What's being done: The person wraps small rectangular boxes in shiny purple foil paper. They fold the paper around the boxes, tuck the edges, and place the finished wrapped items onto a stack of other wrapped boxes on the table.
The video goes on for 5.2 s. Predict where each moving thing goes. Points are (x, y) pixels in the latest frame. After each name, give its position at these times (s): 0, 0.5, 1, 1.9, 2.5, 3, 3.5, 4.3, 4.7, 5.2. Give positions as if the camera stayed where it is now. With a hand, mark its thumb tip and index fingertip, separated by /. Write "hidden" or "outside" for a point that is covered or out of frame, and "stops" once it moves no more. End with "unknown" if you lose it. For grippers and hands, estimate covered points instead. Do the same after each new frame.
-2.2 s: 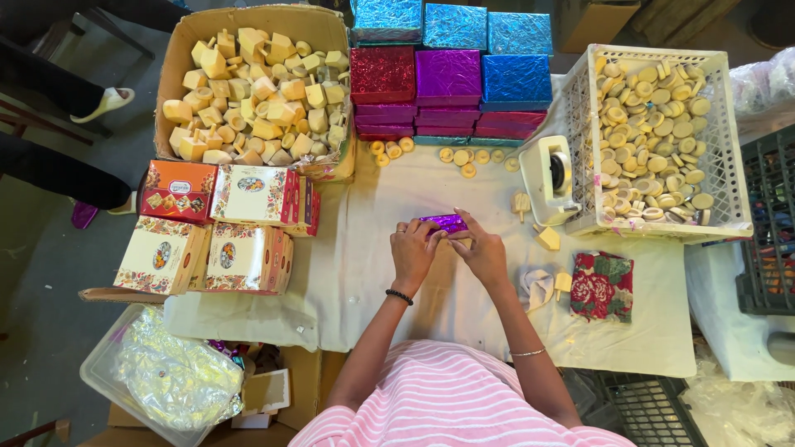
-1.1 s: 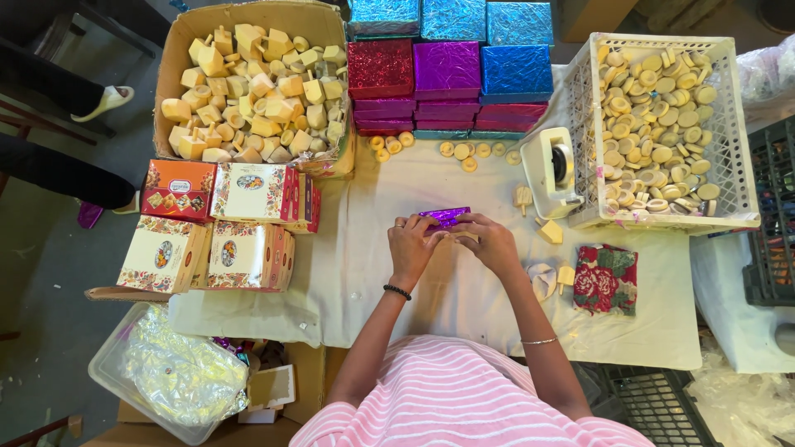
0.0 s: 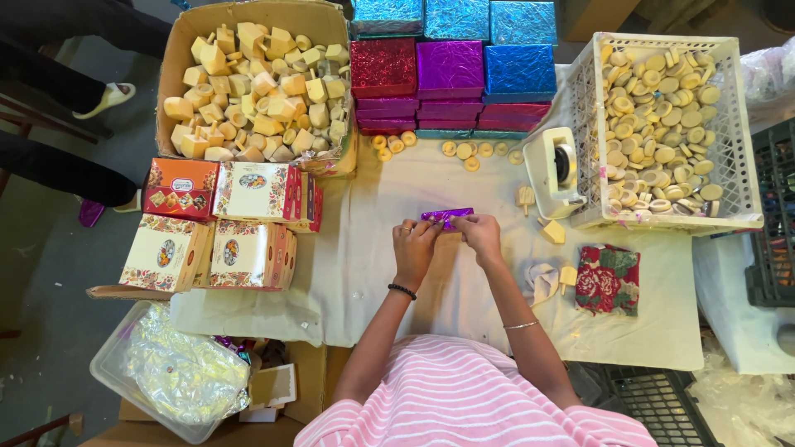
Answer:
purple foil-wrapped box: (447, 219) (448, 217) (447, 218) outside outside stops
cream and red printed box: (241, 253) (241, 253) (241, 253) (241, 253) (241, 253) (241, 253) (241, 253) (241, 253) (242, 246) (342, 279)
left hand: (438, 230)/(440, 223) (438, 229)/(440, 223) (418, 243)/(415, 230) (399, 269)/(390, 255) (400, 270)/(388, 255) (399, 278)/(387, 264) (420, 336)/(404, 319) (377, 332)/(356, 317) (273, 265)/(235, 242) (351, 309)/(321, 284)
right hand: (453, 216)/(455, 227) (457, 222)/(479, 224) (467, 224)/(466, 201) (412, 52)/(434, 3) (449, 39)/outside (508, 278)/(520, 254) (516, 284)/(511, 262) (459, 296)/(453, 274) (458, 290)/(452, 267) (530, 285)/(522, 270)

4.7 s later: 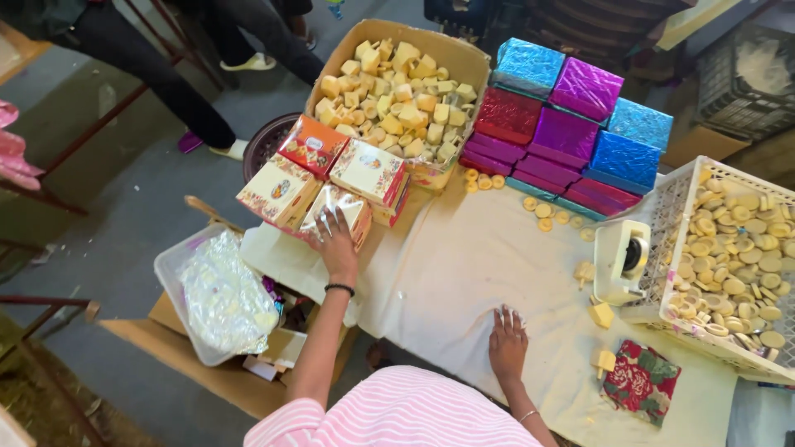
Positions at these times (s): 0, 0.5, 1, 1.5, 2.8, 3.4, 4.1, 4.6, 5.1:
cream and red printed box: (333, 215) (406, 274) (497, 270) (489, 264) stops
purple and silver foil sheet: (227, 296) (227, 296) (227, 296) (227, 296) (227, 296) (235, 278) (304, 284) (434, 269) (501, 268)
clear plastic container: (211, 294) (211, 294) (211, 294) (211, 294) (195, 280) (185, 285) (209, 286) stops
small whitish cloth: hidden hidden (637, 393) (657, 384) hidden hidden hidden (642, 389) (642, 389)
left hand: (352, 240)/(336, 208) (405, 301)/(390, 269) (482, 317)/(494, 295) (397, 334)/(390, 326) (227, 298)/(216, 277) (184, 317)/(170, 315) (259, 281)/(238, 275) (385, 264)/(378, 255) (465, 237)/(455, 247)
right hand: (495, 331)/(498, 308) (565, 352)/(562, 336) (652, 392)/(664, 381) (638, 349)/(670, 356) (381, 256)/(382, 237) (260, 299)/(261, 293) (354, 289)/(349, 284) (490, 314)/(490, 311) (542, 265)/(543, 263)

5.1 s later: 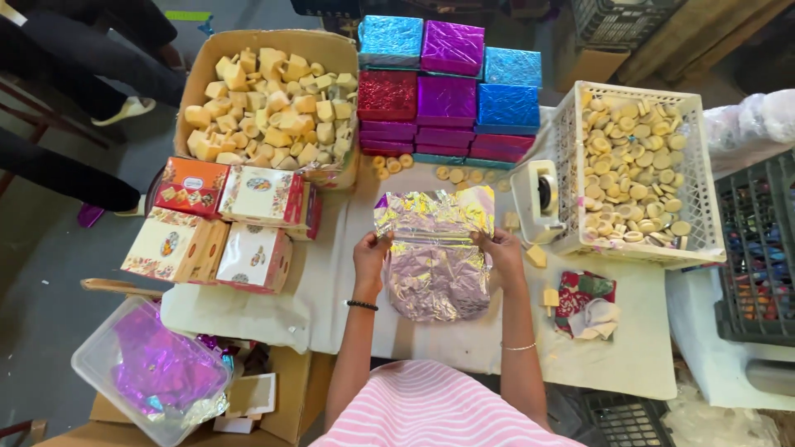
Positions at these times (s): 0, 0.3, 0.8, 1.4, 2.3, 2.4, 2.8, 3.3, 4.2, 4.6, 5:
purple and silver foil sheet: (436, 252) (444, 232) (455, 213) (426, 206) (442, 219) (441, 219) (442, 230) (448, 227) (441, 208) (408, 169) (405, 202)
left hand: (392, 234)/(385, 246) (395, 204)/(400, 209) (409, 215)/(409, 212) (385, 217)/(389, 223) (397, 227)/(394, 238) (399, 226)/(396, 234) (396, 237)/(396, 243) (417, 262)/(397, 224) (418, 259)/(397, 217) (418, 266)/(395, 205) (414, 268)/(402, 211)
right hand: (473, 236)/(474, 233) (488, 222)/(487, 220) (494, 207)/(490, 208) (456, 248)/(457, 223) (482, 226)/(492, 211) (482, 228)/(490, 214) (482, 243)/(490, 224) (493, 233)/(505, 218) (428, 256)/(423, 242) (425, 255)/(423, 251) (427, 256)/(424, 252)

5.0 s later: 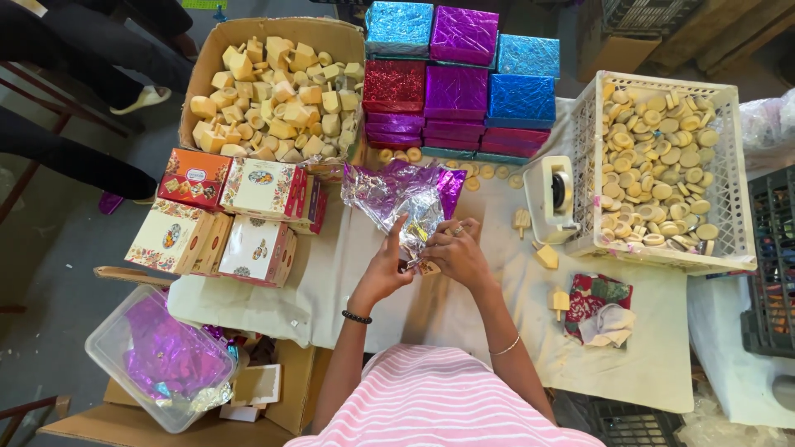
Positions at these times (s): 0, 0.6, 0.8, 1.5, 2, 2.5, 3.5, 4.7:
cream and red printed box: (429, 267) (429, 267) (429, 267) (429, 267) (429, 267) (429, 267) (464, 241) (479, 202)
purple and silver foil sheet: (405, 202) (432, 196) (447, 179) (450, 178) (460, 191) (455, 209) (402, 244) (419, 220)
left hand: (414, 270)/(401, 212) (360, 295)/(367, 252) (338, 288)/(337, 258) (324, 134)/(330, 130) (344, 149)/(343, 149) (350, 176)/(353, 153) (430, 254)/(416, 235) (435, 258)/(421, 233)
right hand: (426, 259)/(424, 254) (479, 230)/(480, 225) (483, 232)/(485, 227) (499, 241)/(501, 236) (498, 240)/(498, 235) (478, 249)/(477, 243) (443, 261)/(442, 245) (481, 217)/(499, 200)

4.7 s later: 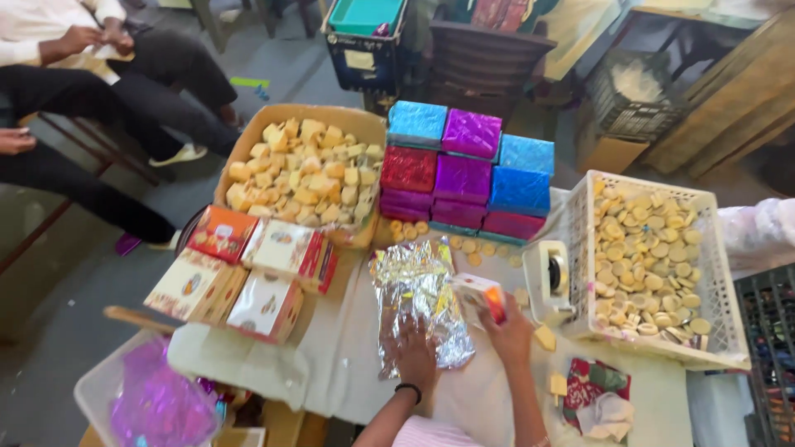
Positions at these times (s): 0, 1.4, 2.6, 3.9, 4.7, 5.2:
cream and red printed box: (479, 299) (439, 323) (437, 322) (438, 324) (447, 319) (432, 299)
purple and silver foil sheet: (420, 304) (411, 324) (409, 323) (409, 334) (426, 319) (434, 294)
left hand: (434, 343)/(422, 317) (355, 309)/(356, 311) (393, 312)/(390, 291) (413, 353)/(416, 332) (440, 361)/(441, 336) (436, 345)/(432, 317)
right hand: (480, 307)/(497, 293) (440, 340)/(455, 315) (439, 336)/(452, 317) (436, 340)/(451, 319) (422, 316)/(420, 293) (438, 265)/(434, 241)

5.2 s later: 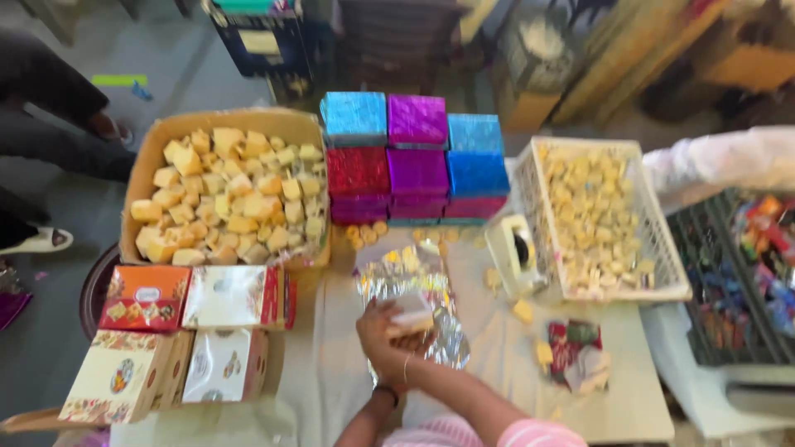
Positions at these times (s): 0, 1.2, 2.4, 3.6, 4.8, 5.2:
cream and red printed box: (409, 314) (390, 338) (405, 332) (395, 328) (399, 318) (391, 325)
purple and silver foil sheet: (410, 308) (396, 342) (404, 337) (399, 337) (399, 311) (391, 316)
left hand: (423, 361)/(412, 332) (384, 397)/(388, 378) (363, 312)/(355, 312) (348, 316)/(340, 296) (361, 329)/(361, 328) (351, 368)/(347, 355)
right hand: (409, 277)/(401, 253) (392, 361)/(376, 324) (437, 309)/(443, 305) (403, 357)/(391, 314) (445, 324)/(445, 330) (440, 340)/(431, 336)

